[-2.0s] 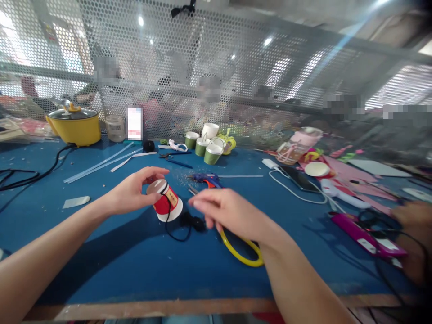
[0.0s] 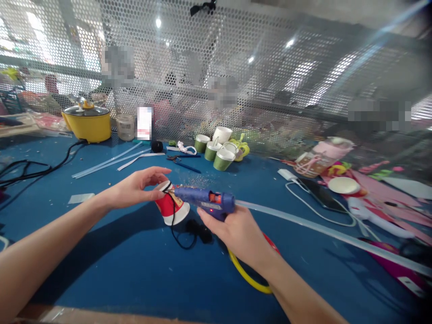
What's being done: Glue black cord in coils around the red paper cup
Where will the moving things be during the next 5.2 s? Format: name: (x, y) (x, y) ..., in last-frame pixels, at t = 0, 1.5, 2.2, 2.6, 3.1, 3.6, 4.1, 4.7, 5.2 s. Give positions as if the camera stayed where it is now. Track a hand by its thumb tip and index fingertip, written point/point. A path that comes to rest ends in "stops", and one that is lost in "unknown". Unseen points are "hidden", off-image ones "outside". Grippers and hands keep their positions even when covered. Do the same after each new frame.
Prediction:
blue hot glue gun: (209, 200) (212, 195) (209, 202) (212, 201) (213, 202) (214, 197) (216, 190) (217, 184) (220, 193)
left hand: (164, 194)/(171, 173) (161, 199)/(172, 177) (161, 199)/(171, 176) (160, 199)/(171, 177) (161, 199)/(171, 176) (159, 201)/(172, 177) (159, 201)/(171, 177) (160, 199)/(170, 177) (163, 200)/(172, 177)
right hand: (202, 209)/(207, 220) (202, 204)/(211, 217) (200, 212)/(198, 214) (201, 211)/(205, 220) (202, 212)/(208, 222) (203, 206)/(209, 219) (203, 202)/(210, 213) (213, 186)/(223, 197) (168, 219)/(180, 208)

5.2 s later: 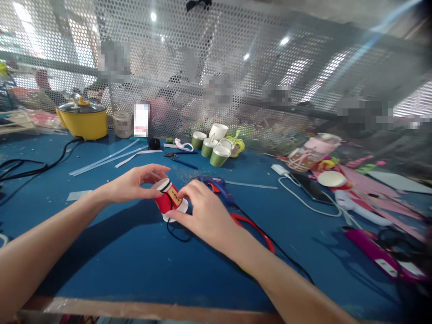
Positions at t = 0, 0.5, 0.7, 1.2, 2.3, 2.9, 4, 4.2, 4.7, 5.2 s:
red paper cup: (169, 200) (169, 205) (171, 207) (174, 216) (175, 230) (175, 234) (167, 228) (172, 226) (172, 225) (170, 229)
black cord: (175, 237) (174, 198) (176, 198) (176, 199) (179, 205) (175, 208) (170, 207) stops
left hand: (162, 195)/(170, 172) (164, 200)/(173, 176) (164, 202)/(174, 178) (165, 207)/(178, 185) (161, 217)/(181, 190) (158, 219)/(181, 185) (173, 225)/(183, 194) (172, 225)/(186, 192) (172, 226)/(188, 195) (165, 211)/(184, 188)
right hand: (167, 212)/(178, 202) (177, 198)/(182, 201) (181, 195)/(184, 200) (184, 196)/(186, 200) (188, 198)/(188, 200) (184, 201)/(173, 202) (179, 203)/(169, 203) (182, 201)/(170, 203) (180, 204)/(172, 205) (177, 208)/(167, 208)

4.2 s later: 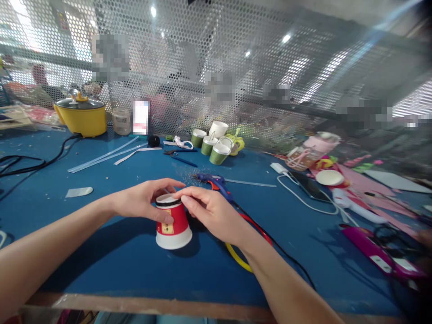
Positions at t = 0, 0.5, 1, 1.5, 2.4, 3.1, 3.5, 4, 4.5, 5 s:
red paper cup: (173, 222) (173, 221) (170, 225) (171, 226) (177, 209) (175, 207) (171, 200) stops
blue hot glue gun: (216, 183) (216, 183) (216, 183) (216, 183) (213, 180) (213, 173) (216, 183) (210, 195) (209, 196) (212, 193)
black cord: (173, 203) (171, 205) (171, 206) (172, 205) (189, 218) (187, 215) (182, 211) (183, 211) (183, 211) (178, 214)
left hand: (172, 222)/(187, 189) (172, 222)/(189, 191) (165, 207)/(184, 184) (170, 209)/(186, 187) (169, 200)/(179, 183) (165, 198)/(175, 184) (162, 191)/(170, 178) (161, 189)/(169, 177) (162, 189)/(169, 178) (159, 193)/(169, 178)
right hand: (183, 198)/(171, 199) (181, 201)/(172, 201) (177, 204)/(167, 204) (177, 205)/(167, 205) (219, 180)/(223, 186) (212, 182)/(215, 185) (204, 195)/(200, 200) (199, 204)/(206, 217) (199, 205)/(207, 215) (201, 203)/(203, 211)

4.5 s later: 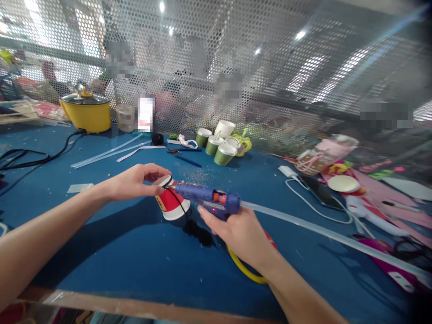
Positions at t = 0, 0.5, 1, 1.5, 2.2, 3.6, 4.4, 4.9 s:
black cord: (184, 213) (179, 216) (175, 218) (174, 220) (174, 220) (178, 219) (177, 220) (185, 216)
left hand: (163, 189)/(171, 178) (160, 193)/(171, 178) stops

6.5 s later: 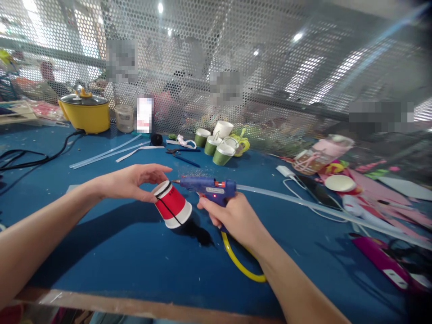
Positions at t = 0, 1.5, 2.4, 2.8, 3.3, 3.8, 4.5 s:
red paper cup: (173, 205) (166, 207) (170, 216) (172, 219) (173, 221) (174, 224) (177, 221)
black cord: (179, 221) (167, 195) (170, 200) (172, 202) (172, 204) (174, 205) (175, 198)
left hand: (157, 200)/(173, 172) (160, 206)/(176, 181) (164, 216)/(178, 191) (163, 220)/(179, 194) (164, 223)/(180, 196) (165, 224)/(182, 196) (164, 218)/(186, 172)
right hand: (201, 198)/(204, 210) (174, 198)/(178, 206) (180, 196)/(182, 202) (182, 197)/(184, 204) (186, 196)/(188, 203) (184, 194)/(186, 201) (188, 187)/(189, 197)

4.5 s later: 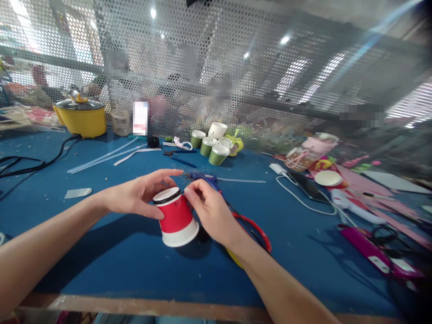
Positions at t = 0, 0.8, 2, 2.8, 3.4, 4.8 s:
red paper cup: (176, 219) (180, 210) (177, 210) (170, 215) (174, 201) (173, 198)
black cord: (174, 198) (179, 193) (177, 194) (173, 197) (173, 222) (183, 213)
left hand: (165, 217)/(183, 173) (170, 211)/(178, 183) (176, 206)/(178, 178) (170, 200)/(176, 177) (166, 194)/(173, 170) (165, 190)/(170, 169)
right hand: (186, 187)/(187, 196) (189, 185)/(190, 192) (186, 188)/(187, 194) (178, 197)/(177, 204) (191, 219)/(192, 231) (208, 190)/(204, 195)

